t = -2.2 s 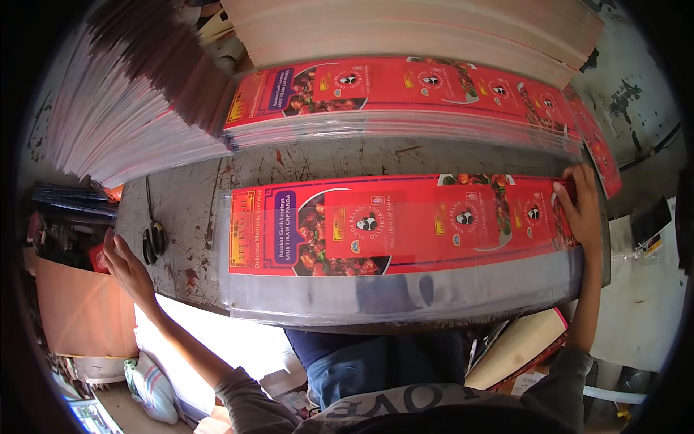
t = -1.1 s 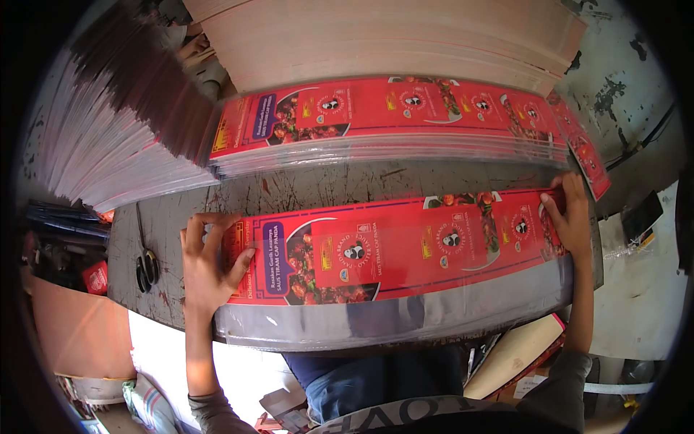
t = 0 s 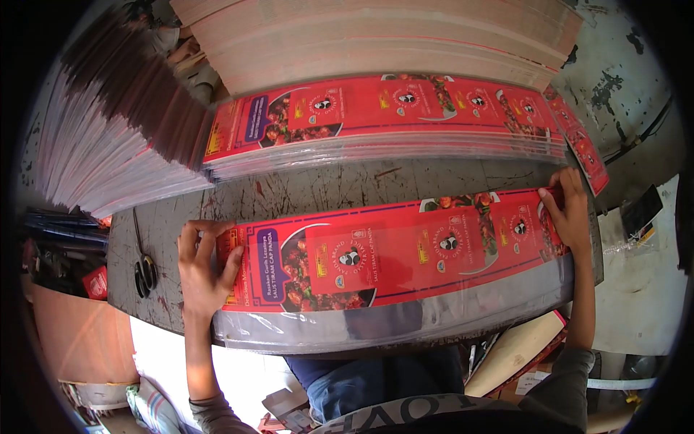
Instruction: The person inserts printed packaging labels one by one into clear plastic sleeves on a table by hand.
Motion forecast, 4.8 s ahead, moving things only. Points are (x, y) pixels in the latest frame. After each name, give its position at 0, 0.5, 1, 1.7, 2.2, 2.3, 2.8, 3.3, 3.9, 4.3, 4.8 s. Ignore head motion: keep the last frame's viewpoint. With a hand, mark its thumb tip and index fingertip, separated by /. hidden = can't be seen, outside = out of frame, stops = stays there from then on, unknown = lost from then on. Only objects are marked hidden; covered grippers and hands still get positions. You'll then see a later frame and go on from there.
red printed label in a clear plastic sleeve: (397, 252) (398, 257) (401, 271) (400, 271) (401, 272) (402, 272) (402, 275) stops
left hand: (235, 249)/(226, 226) (233, 246)/(228, 230) (230, 239)/(224, 238) (259, 288)/(227, 248) (251, 277)/(225, 256) (249, 276)/(224, 255) (247, 272)/(222, 259) (232, 271)/(223, 254) (245, 264)/(228, 248) (242, 257)/(228, 251) (236, 251)/(227, 250)
right hand: (543, 190)/(555, 184) (543, 190)/(556, 188) (544, 190)/(562, 199) (564, 216)/(566, 202) (558, 213)/(566, 200) (557, 212)/(566, 200) (560, 206)/(566, 201) (560, 210)/(572, 199) (557, 214)/(570, 207) (556, 210)/(570, 208) (558, 206)/(571, 208)

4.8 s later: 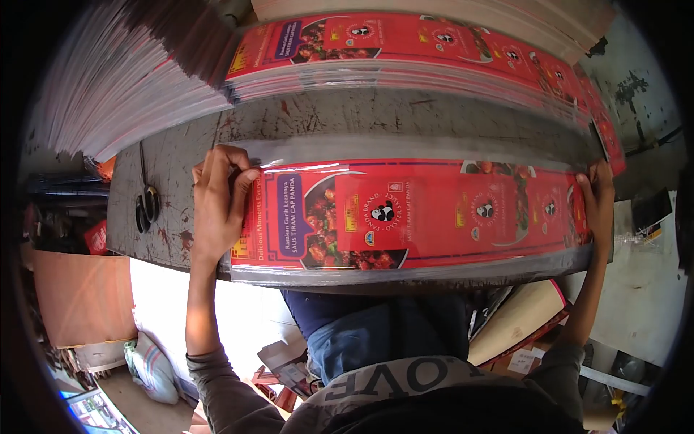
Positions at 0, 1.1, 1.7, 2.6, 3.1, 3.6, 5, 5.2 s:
red printed label in a clear plastic sleeve: (434, 212) (433, 215) (422, 212) (418, 213) (417, 216) (418, 216) (433, 216) (434, 215)
scissors with black and yellow handles: (145, 191) (145, 191) (158, 184) hidden hidden hidden hidden hidden
left hand: (253, 170)/(242, 169) (219, 172)/(208, 159) (164, 195)/(150, 185) unknown
right hand: (581, 173)/(593, 178) (576, 171)/(591, 180) (576, 172)/(591, 180) (575, 173)/(591, 180) (575, 173)/(590, 180) (574, 172)/(590, 180) (446, 321)/(464, 240) (443, 336)/(462, 254)

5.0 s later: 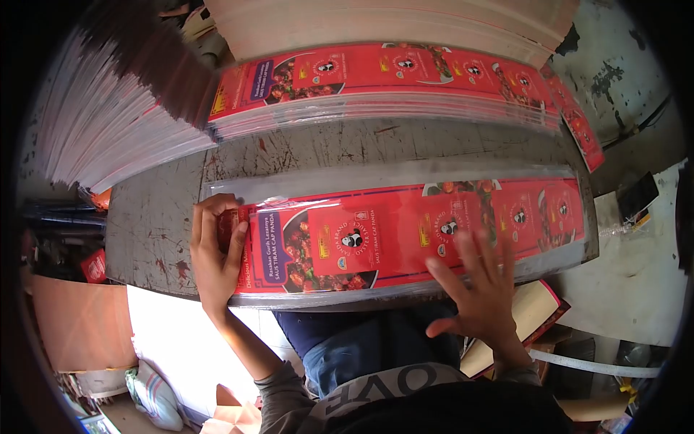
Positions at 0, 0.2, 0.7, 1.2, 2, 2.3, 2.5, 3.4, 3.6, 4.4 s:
red printed label in a clear plastic sleeve: (401, 234) (401, 233) (402, 235) (403, 237) (401, 238) (403, 243) (406, 247) (404, 234) (405, 237) (389, 40)
left hand: (239, 222)/(233, 207) (233, 223)/(230, 207) (233, 225)/(230, 207) (232, 224)/(230, 205) (234, 221)/(230, 212) (229, 226)/(221, 218) (218, 228)/(209, 223) (206, 299)/(201, 246) (184, 308)/(197, 244) (198, 81)/(175, 69)
right hand: (420, 330)/(430, 254) (417, 343)/(426, 267) (397, 335)/(410, 247) (384, 326)/(391, 234) (393, 311)/(409, 233) (455, 299)/(487, 221) (547, 221)/(580, 188) (596, 218)/(592, 205) (600, 228)/(593, 213) (588, 96)/(580, 92)

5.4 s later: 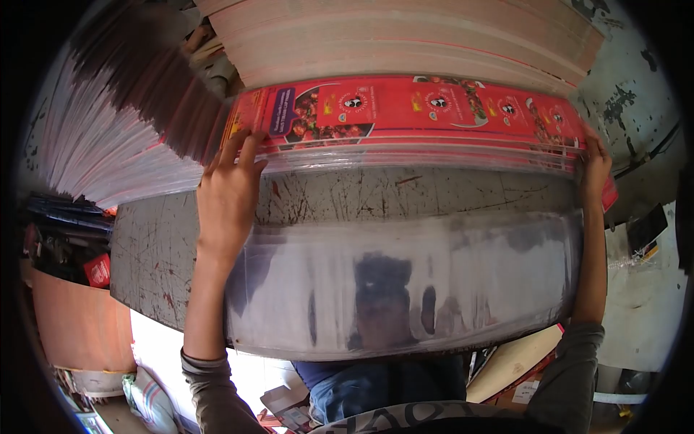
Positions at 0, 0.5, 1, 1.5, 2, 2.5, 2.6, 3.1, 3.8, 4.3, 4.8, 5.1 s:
red printed label in a clear plastic sleeve: (397, 107) (396, 87) (387, 88) (385, 107) stops
right hand: (590, 134)/(583, 125) (595, 133)/(597, 116) (595, 139)/(592, 123) (596, 147)/(591, 124) (588, 138)/(577, 128) (585, 140)/(577, 130) (585, 140)/(577, 131) (555, 108)/(551, 82) outside outside outside outside

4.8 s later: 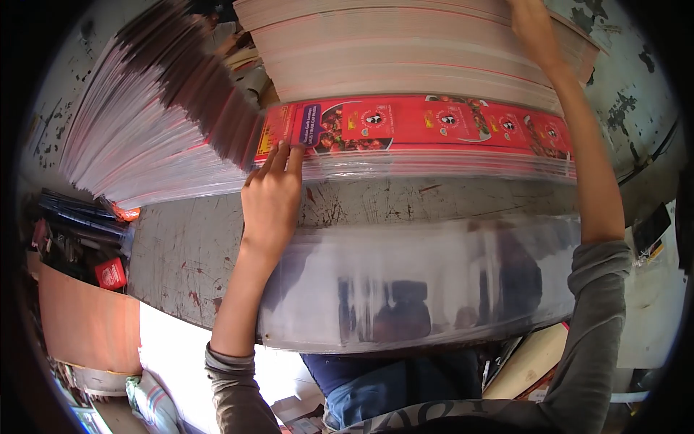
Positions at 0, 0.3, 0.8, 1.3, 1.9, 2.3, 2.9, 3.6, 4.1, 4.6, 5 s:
red printed packaging label: hidden hidden hidden outside outside outside (489, 129) (495, 158) (498, 155) (479, 178) (487, 181)
left hand: (287, 165)/(293, 149) (283, 167)/(295, 148) (286, 171)/(292, 150) (288, 173)/(293, 148) (287, 176)/(293, 149) (288, 176)/(293, 148) (246, 135)/(303, 122) (297, 209)/(321, 139) (296, 211)/(321, 141) (278, 163)/(293, 123) (276, 153)/(284, 127)
right hand: outside outside outside outside outside outside (543, 162)/(531, 142) (515, 182)/(528, 131) (508, 189)/(529, 137) (494, 218)/(505, 156) (495, 221)/(514, 171)

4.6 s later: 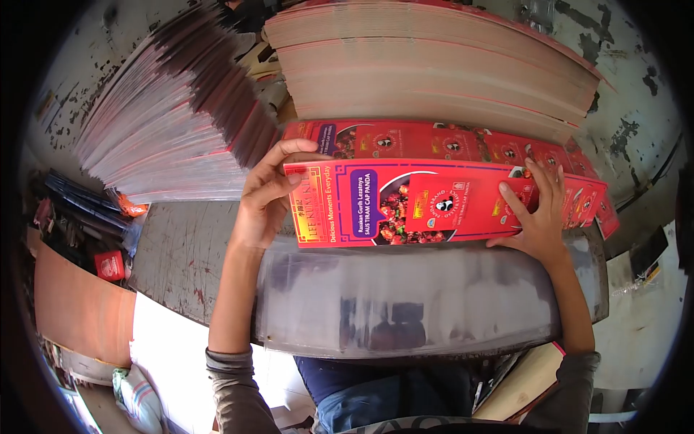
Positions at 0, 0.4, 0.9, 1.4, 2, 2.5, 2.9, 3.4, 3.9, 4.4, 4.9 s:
red printed packaging label: (477, 202) (485, 205) (481, 206) (477, 204) (482, 204) (481, 203) (480, 206) (481, 197) (493, 190) (422, 173) (137, 191)
left hand: (298, 177)/(314, 141) (295, 167)/(304, 144) (296, 167)/(298, 133) (367, 229)/(359, 191) (363, 248)/(352, 218) (350, 226)/(350, 202) (344, 215)/(342, 195) (293, 226)/(295, 211) (312, 283)/(310, 256) (302, 293)/(317, 280) (284, 293)/(298, 267)
right hand: (491, 240)/(503, 183) (491, 243)/(512, 197) stops

